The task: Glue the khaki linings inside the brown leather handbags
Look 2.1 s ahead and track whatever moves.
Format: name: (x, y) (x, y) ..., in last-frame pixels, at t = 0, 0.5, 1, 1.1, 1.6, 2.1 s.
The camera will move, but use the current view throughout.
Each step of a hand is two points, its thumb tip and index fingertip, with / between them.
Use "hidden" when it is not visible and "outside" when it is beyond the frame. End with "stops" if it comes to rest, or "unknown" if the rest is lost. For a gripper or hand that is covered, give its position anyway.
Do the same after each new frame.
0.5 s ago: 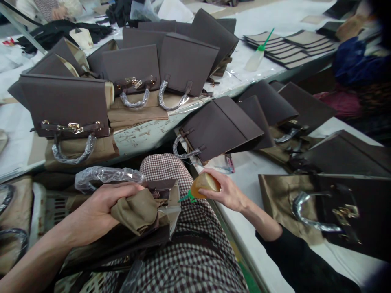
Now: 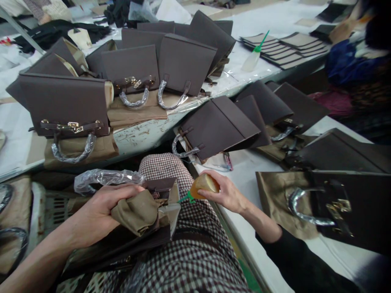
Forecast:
amber glue bottle with green nozzle: (202, 187) (204, 191) (206, 190) (206, 191) (206, 205) (213, 229)
brown leather handbag with khaki lining: (131, 218) (131, 228) (130, 228) (130, 229) (132, 227) (133, 228)
left hand: (141, 212)/(147, 203) (127, 246)/(143, 229) (118, 258)/(141, 235) (119, 257)/(141, 235) (126, 248)/(143, 232) (128, 247)/(143, 233)
right hand: (199, 190)/(201, 176) (201, 193)/(205, 182) (203, 184)/(206, 185) (203, 184)/(207, 187) (205, 196)/(205, 198) (213, 218)/(207, 217)

